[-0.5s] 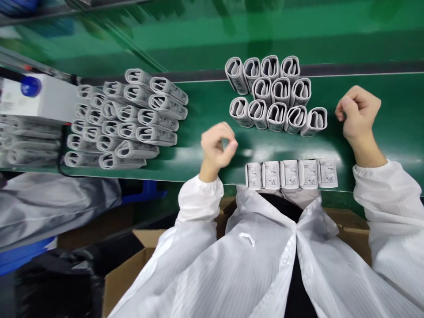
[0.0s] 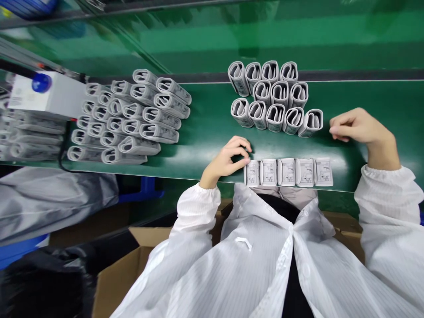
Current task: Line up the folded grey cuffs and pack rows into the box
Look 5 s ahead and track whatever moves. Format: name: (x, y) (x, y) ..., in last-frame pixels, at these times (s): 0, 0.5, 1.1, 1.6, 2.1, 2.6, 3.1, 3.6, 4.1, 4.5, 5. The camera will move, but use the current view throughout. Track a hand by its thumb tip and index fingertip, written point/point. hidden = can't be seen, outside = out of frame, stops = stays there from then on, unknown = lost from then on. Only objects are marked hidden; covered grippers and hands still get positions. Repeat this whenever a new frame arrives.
row of folded grey cuffs: (286, 172) (280, 158) stops
single folded grey cuff: (268, 172) (262, 157) stops
left hand: (252, 163)/(246, 163) (242, 144)/(239, 149) (245, 154)/(237, 155) (246, 155)/(243, 156) (246, 153)/(244, 155) stops
right hand: (309, 146)/(314, 144) (317, 160)/(325, 161) (318, 149)/(328, 153) (321, 145)/(331, 149) (320, 145)/(332, 150) (320, 148)/(332, 150) stops

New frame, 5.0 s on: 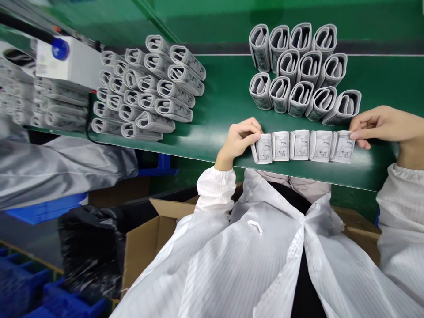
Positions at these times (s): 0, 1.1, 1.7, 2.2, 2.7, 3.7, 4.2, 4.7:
left hand: (263, 136)/(261, 140) (260, 132)/(253, 137) stops

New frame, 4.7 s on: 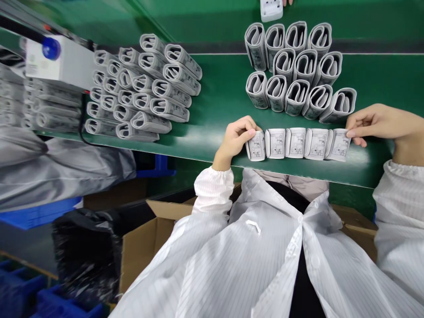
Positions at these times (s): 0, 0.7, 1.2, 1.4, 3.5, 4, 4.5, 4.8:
row of folded grey cuffs: (295, 143) (295, 143) (296, 143) (296, 143) (298, 141) (298, 143) (304, 140) (300, 140)
single folded grey cuff: (275, 143) (275, 143) (275, 143) (275, 143) (278, 139) (278, 142) (282, 138) (281, 140)
left hand: (257, 131)/(249, 138) (257, 130)/(250, 138) (257, 131)/(250, 138) (257, 131)/(250, 138) (270, 155)/(267, 135) (266, 151)/(265, 131) (273, 158)/(271, 127) (272, 152)/(270, 132)

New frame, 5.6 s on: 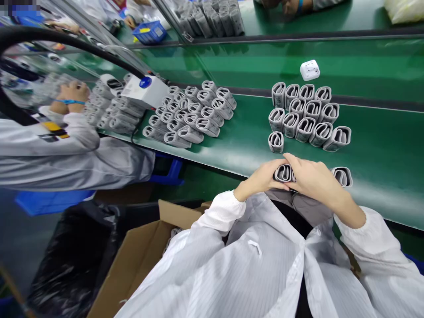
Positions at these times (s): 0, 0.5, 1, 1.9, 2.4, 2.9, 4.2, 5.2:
row of folded grey cuffs: (306, 175) (311, 170) (317, 168) (301, 161) (298, 159) stops
single folded grey cuff: (284, 174) (204, 145) hidden hidden hidden hidden hidden hidden
left hand: (290, 193)/(291, 164) (213, 145)/(198, 139) (273, 156)/(262, 133) (281, 159)/(283, 141) (275, 155)/(274, 144) (270, 154)/(273, 143) (270, 151)/(270, 142) (273, 150)/(272, 142)
right hand: (285, 180)/(285, 159) (302, 169)/(299, 148) (312, 173)/(311, 154) (323, 168)/(314, 158) (322, 154)/(319, 156) (323, 154)/(323, 159) (322, 158)/(333, 163) (322, 156)/(330, 161)

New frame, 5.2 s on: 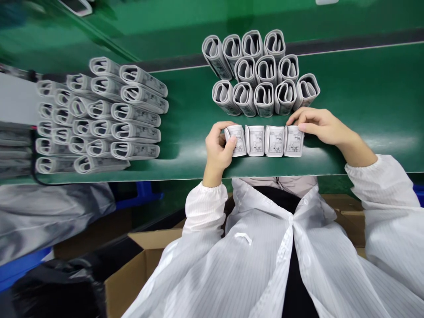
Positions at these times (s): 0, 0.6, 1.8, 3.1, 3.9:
row of folded grey cuffs: (264, 99) (264, 99) (264, 99) (243, 91) (259, 79)
row of folded grey cuffs: (264, 140) (265, 141) (265, 140) (252, 116) (262, 118)
cluster of folded grey cuffs: (254, 57) (254, 57) (254, 57) (247, 55) (247, 33)
left hand: (236, 138)/(234, 127) (236, 138)/(233, 128) (237, 142)/(232, 129) (242, 115)/(210, 109) (267, 140)/(248, 105)
right hand: (292, 131)/(303, 133) (294, 128)/(305, 134) (296, 133)/(304, 133) (282, 51)/(286, 36) (277, 127)/(280, 82)

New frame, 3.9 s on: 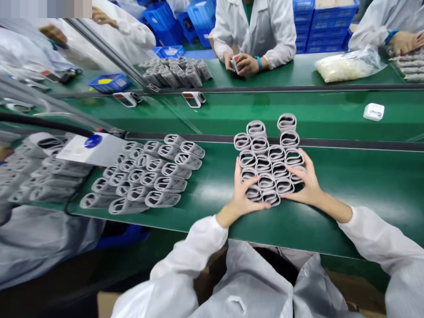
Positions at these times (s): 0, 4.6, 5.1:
right hand: (280, 195)/(284, 167) outside unknown

